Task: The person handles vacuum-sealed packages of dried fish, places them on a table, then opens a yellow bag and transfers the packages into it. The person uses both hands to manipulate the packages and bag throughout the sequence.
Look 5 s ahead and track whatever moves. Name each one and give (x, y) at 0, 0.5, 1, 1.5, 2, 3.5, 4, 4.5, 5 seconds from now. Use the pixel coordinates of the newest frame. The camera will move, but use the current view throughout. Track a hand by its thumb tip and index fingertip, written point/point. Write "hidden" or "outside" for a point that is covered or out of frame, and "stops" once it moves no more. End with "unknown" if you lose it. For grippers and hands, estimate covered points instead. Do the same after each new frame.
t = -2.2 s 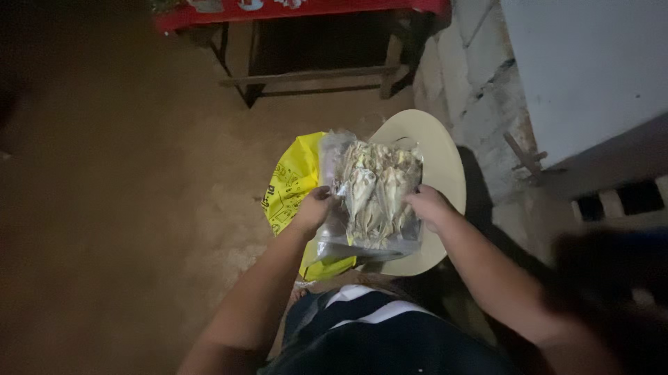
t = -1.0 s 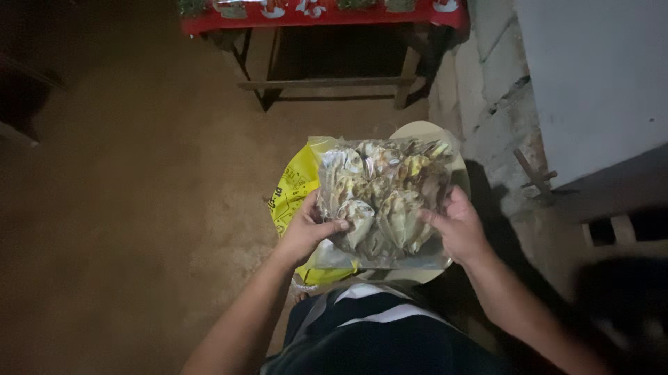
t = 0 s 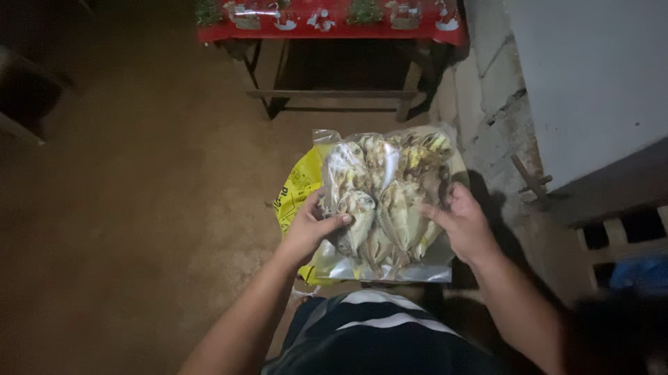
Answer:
clear pack of pale yellow-tailed dried fish: (386, 206) (364, 195) (357, 190) (353, 164) (336, 153) (340, 189) (340, 192) (347, 195) (347, 194)
left hand: (346, 218)/(336, 189) (322, 206)/(321, 181) (313, 200)/(311, 171) (343, 214)/(329, 167) (308, 174)/(340, 178) (304, 200)/(301, 173) (307, 210)/(306, 179) (312, 209)/(310, 175) (314, 198)/(315, 172)
right hand: (423, 207)/(427, 188) (406, 199)/(411, 179) (382, 201)/(402, 167) (366, 181)/(399, 153) (309, 237)/(309, 191) (376, 203)/(382, 185) (379, 213)/(383, 196) (386, 211)/(390, 200) (392, 196)/(392, 188)

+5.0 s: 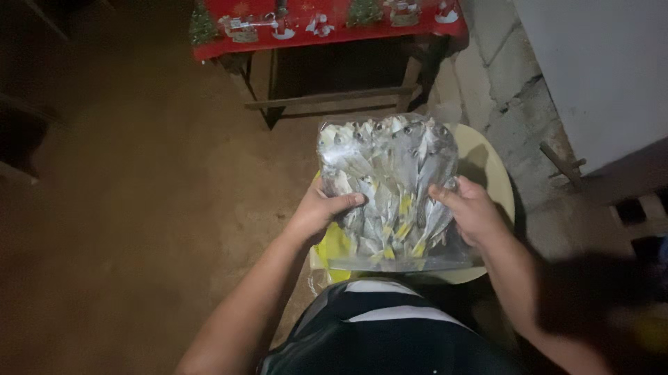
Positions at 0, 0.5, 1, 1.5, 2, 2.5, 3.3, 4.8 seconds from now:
clear pack of pale yellow-tailed dried fish: (388, 191) (387, 188) (372, 172) (406, 141) (407, 175) (390, 172) (384, 167) (298, 228)
left hand: (361, 198)/(354, 172) (359, 193)/(351, 169) (352, 177)/(345, 160) (403, 212)/(386, 152) (347, 162)/(334, 143) (347, 180)/(354, 151) (351, 180)/(347, 149) (278, 237)/(276, 228)
right hand: (434, 188)/(430, 180) (428, 176)/(425, 171) (417, 179)/(436, 134) (373, 184)/(387, 140) (461, 165)/(435, 155) (429, 169)/(430, 145) (416, 158)/(420, 130) (370, 185)/(381, 166)

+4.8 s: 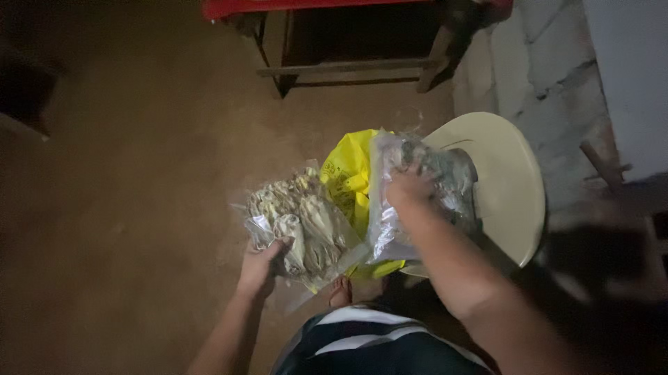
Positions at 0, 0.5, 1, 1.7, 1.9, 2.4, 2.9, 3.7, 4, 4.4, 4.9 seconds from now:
clear pack of pale yellow-tailed dried fish: (301, 229) (311, 211) (328, 201) hidden hidden hidden hidden hidden hidden hidden hidden
clear pack of brown and greenish dried fish: (436, 193) (471, 164) (462, 191) (428, 209) (427, 214) (416, 213) (405, 206) (378, 211) (383, 217) (382, 217) (384, 211)
left hand: (279, 239)/(278, 227) (293, 222)/(288, 207) (314, 211)/(310, 196) (376, 208)/(373, 194) (385, 208)/(391, 194) (365, 198)/(357, 187) (373, 256)/(355, 211) (353, 259)/(336, 217) (354, 269)/(338, 218) stops
right hand: (382, 183)/(395, 162) (458, 174)/(459, 163) (511, 196)/(516, 183) (489, 222)/(497, 208) (488, 226)/(495, 213) (467, 220)/(473, 209) (463, 215)/(471, 201) (412, 226)/(417, 194) (372, 267)/(368, 226) (373, 262)/(370, 219) (413, 219)/(421, 170)

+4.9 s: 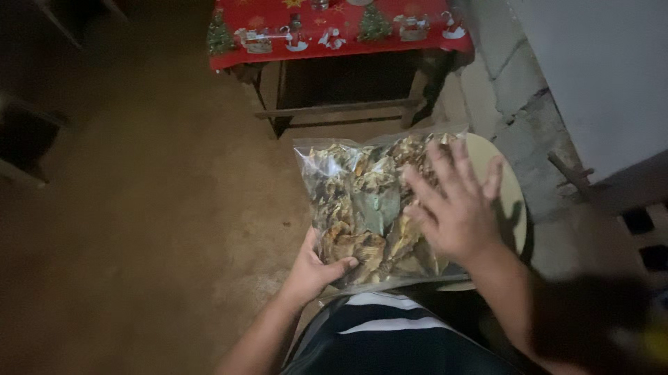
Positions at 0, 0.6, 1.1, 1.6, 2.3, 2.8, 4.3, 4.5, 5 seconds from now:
clear pack of brown and greenish dried fish: (382, 210) (389, 207) (389, 203) (392, 201) (399, 204) (374, 191) (379, 202) stops
left hand: (354, 261)/(337, 219) (350, 257)/(337, 215) (343, 242)/(339, 207) (353, 191)/(350, 167) (353, 196)/(345, 169) (326, 181)/(327, 162) (330, 198)/(327, 174) stops
right hand: (407, 208)/(411, 165) (437, 178)/(432, 163) (438, 165)/(429, 158) (448, 164)/(435, 155) (459, 171)/(445, 160) (438, 221)/(430, 203) (447, 192)/(428, 172) (445, 191)/(427, 172) (430, 200)/(419, 170)

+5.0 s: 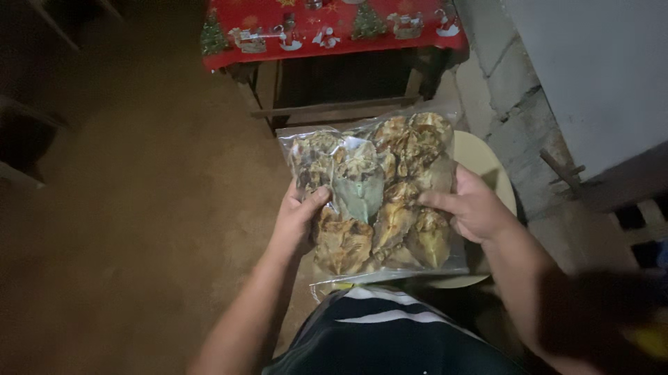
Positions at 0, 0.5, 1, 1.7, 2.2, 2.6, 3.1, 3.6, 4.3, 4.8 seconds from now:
clear pack of brown and greenish dried fish: (374, 195) (379, 201) (375, 171) (353, 193) (356, 189) (359, 191) (367, 195) stops
left hand: (324, 191)/(322, 166) (336, 196)/(326, 170) (389, 225)/(357, 175) (317, 209)/(338, 197) (312, 224)/(332, 195) (311, 227)/(331, 194) (322, 209)/(328, 184) (327, 204)/(331, 180) (331, 208)/(326, 175) (334, 210)/(324, 178)
right hand: (424, 196)/(414, 166) (429, 192)/(422, 170) (386, 189)/(405, 157) (425, 171)/(431, 150) (428, 197)/(419, 177) (430, 202)/(421, 179) (424, 197)/(415, 176) stops

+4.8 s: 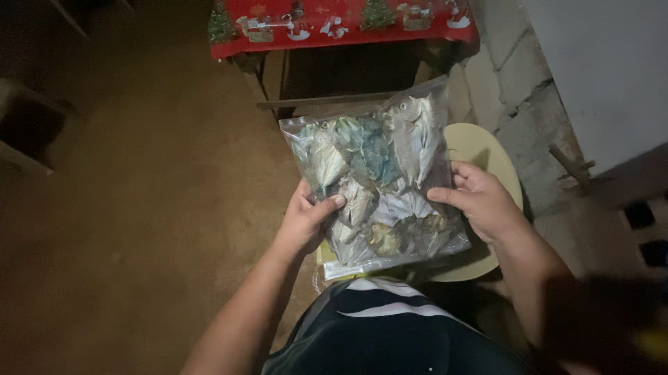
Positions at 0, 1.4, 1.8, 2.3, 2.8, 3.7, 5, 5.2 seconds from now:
clear pack of pale yellow-tailed dried fish: hidden (430, 199) (409, 196) (394, 194) hidden hidden hidden hidden
clear pack of brown and greenish dried fish: (375, 180) (359, 171) (406, 166) (464, 195) (418, 200) (397, 201) (287, 204) (236, 206)
left hand: (339, 199)/(331, 168) (349, 198)/(337, 175) (411, 196)/(405, 162) (365, 188)/(367, 194) (400, 198)/(367, 183) (380, 202)/(356, 191) (242, 202)/(254, 201) (185, 200)/(203, 197)
right hand: (429, 189)/(425, 167) (367, 213)/(355, 172) (403, 210)/(421, 172) (499, 218)/(501, 208) (442, 219)/(444, 209) (427, 188)/(422, 199) (311, 175)/(329, 179) (263, 177)/(274, 183)

